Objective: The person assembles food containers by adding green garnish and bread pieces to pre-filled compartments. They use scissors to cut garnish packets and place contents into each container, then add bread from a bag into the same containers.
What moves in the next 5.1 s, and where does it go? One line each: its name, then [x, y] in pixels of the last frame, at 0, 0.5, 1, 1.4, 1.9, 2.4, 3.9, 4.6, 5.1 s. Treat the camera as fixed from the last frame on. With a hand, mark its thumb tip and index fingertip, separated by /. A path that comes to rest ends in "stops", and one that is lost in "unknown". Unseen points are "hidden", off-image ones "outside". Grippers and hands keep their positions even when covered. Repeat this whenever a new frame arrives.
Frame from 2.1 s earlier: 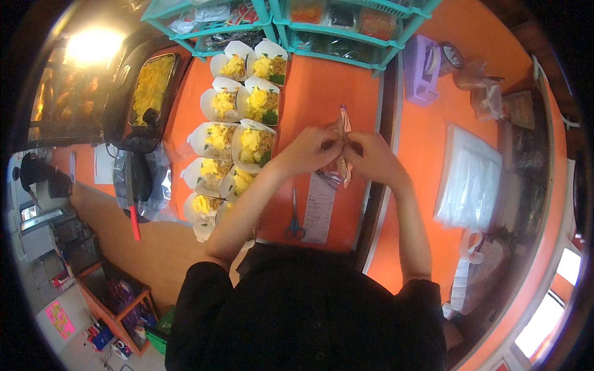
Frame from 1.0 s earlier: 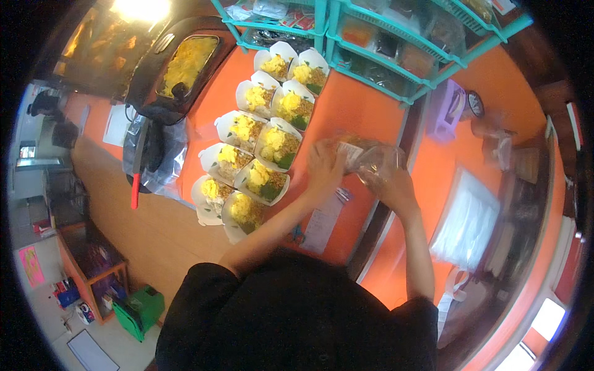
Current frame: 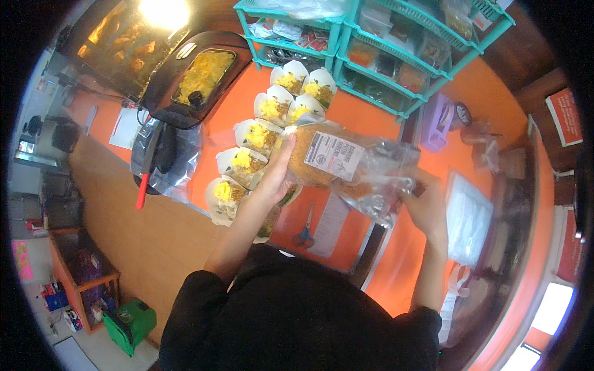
clear labeled pouch of golden fried topping: [347, 164] [278, 169] [231, 177] [212, 178] [183, 187] [180, 185] [199, 176] [215, 176] [210, 172]
small white plastic spoon: hidden hidden [255, 178] [244, 181] [259, 202] [244, 209] [199, 185] [227, 173] [240, 162]
left hand: [288, 134]/[305, 139] [220, 150]/[247, 147] [184, 163]/[208, 159] [167, 173]/[191, 167] [145, 191]/[163, 186] [141, 192]/[159, 186] [160, 176]/[179, 167] [171, 174]/[193, 168] [170, 179]/[194, 173]
right hand: [394, 183]/[389, 176] [316, 175]/[304, 164] [265, 179]/[263, 174] [254, 181]/[256, 179] [269, 200]/[268, 199] [258, 212]/[253, 205] [216, 192]/[213, 186] [237, 172]/[235, 169] [250, 157]/[250, 156]

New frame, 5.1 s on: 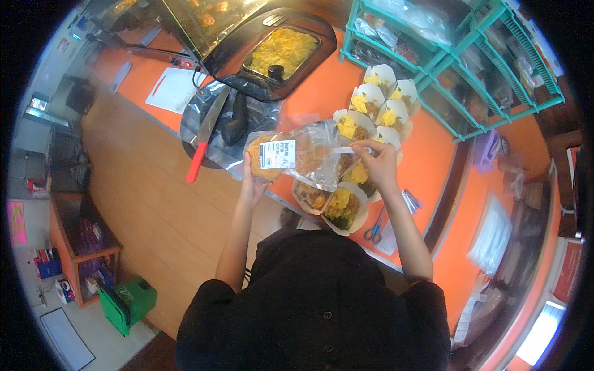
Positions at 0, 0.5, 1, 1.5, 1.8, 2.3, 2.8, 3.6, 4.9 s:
clear labeled pouch of golden fried topping: [291, 154] [269, 165] [260, 172] [271, 159] [285, 150] [307, 149] [314, 154] [297, 134] [293, 129]
small white plastic spoon: [342, 150] [360, 159] [350, 163] [367, 145] [342, 135] [327, 131] [330, 144] [381, 129] [381, 108]
left hand: [242, 153]/[268, 151] [222, 170]/[241, 165] [217, 175]/[238, 168] [228, 164]/[249, 156] [239, 154]/[261, 145] [260, 151]/[288, 146] [261, 150]/[284, 147] [252, 138]/[268, 135] [250, 135]/[268, 130]
right hand: [355, 148]/[353, 147] [372, 156]/[371, 154] [360, 171]/[357, 161] [380, 147]/[380, 145] [357, 138]/[360, 134] [347, 139]/[345, 128] [340, 141]/[342, 140] [394, 128]/[393, 132] [397, 109]/[402, 112]

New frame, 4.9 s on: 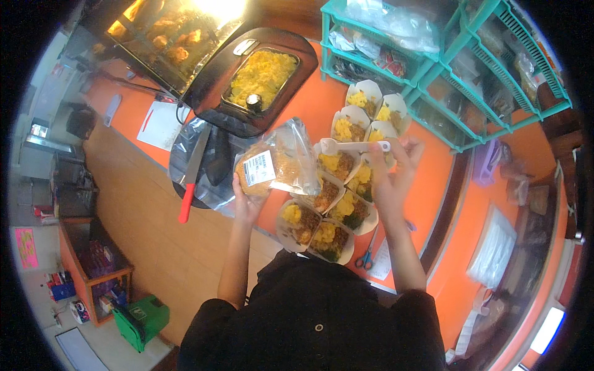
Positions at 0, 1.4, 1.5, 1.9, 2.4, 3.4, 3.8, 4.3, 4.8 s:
clear labeled pouch of golden fried topping: [277, 162] [319, 149] [316, 143] [307, 134] [288, 142] [303, 128] [318, 129] [322, 127] [321, 112]
small white plastic spoon: [355, 147] [349, 145] [353, 140] [374, 131] [370, 135] [377, 116] [345, 116] [347, 120] [377, 104]
left hand: [233, 174]/[252, 165] [270, 140]/[292, 139] [267, 135]/[288, 135] [262, 132]/[282, 131] [243, 146]/[262, 142] [257, 130]/[279, 125] [273, 127]/[295, 124] [277, 123]/[295, 124] [277, 113]/[293, 115]
right hand: [373, 146]/[380, 148] [356, 143]/[362, 143] [362, 138]/[366, 140] [386, 129]/[385, 132] [378, 133]/[383, 132] [390, 116]/[397, 119] [346, 119]/[353, 111] [355, 121]/[357, 116] [388, 102]/[388, 105]

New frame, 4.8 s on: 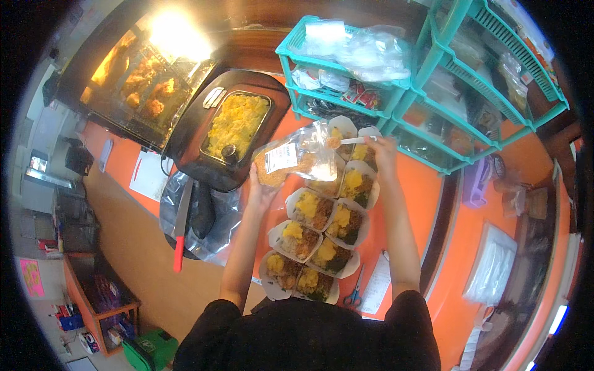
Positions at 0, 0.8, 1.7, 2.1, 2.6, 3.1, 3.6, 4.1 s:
clear labeled pouch of golden fried topping: [296, 156] [277, 172] [320, 169] [426, 265] [474, 314] [494, 301] [493, 282] [516, 270]
left hand: [252, 164]/[270, 161] [236, 179]/[254, 172] [270, 183]/[288, 171] [371, 234]/[392, 223] [494, 272]/[499, 259] [506, 282]/[506, 275] [501, 257]/[501, 257] [535, 246]/[536, 239]
right hand: [364, 137]/[365, 139] [354, 147]/[356, 140] [356, 237]/[383, 226] [459, 330]/[463, 328] [497, 327]/[501, 324] [505, 308]/[509, 305] [504, 290]/[507, 289] [511, 276]/[513, 274]

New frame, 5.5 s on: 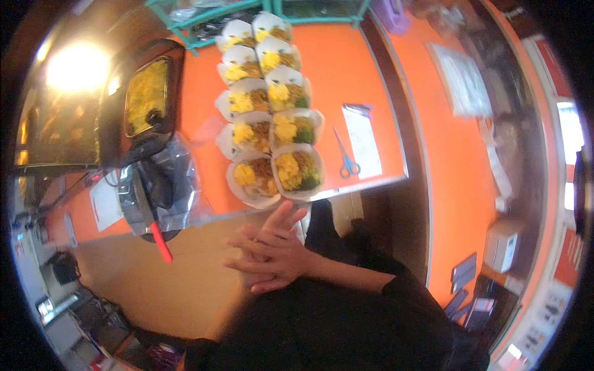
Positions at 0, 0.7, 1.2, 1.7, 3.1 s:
left hand: [255, 219]/[288, 199] [257, 287]/[251, 287] [265, 281]/[258, 282] [268, 273]/[259, 273] [253, 273]/[250, 265]
right hand: [253, 279]/[233, 255] [388, 143]/[390, 132] [381, 144]/[389, 138] [383, 143]/[389, 139] [303, 237]/[313, 230]

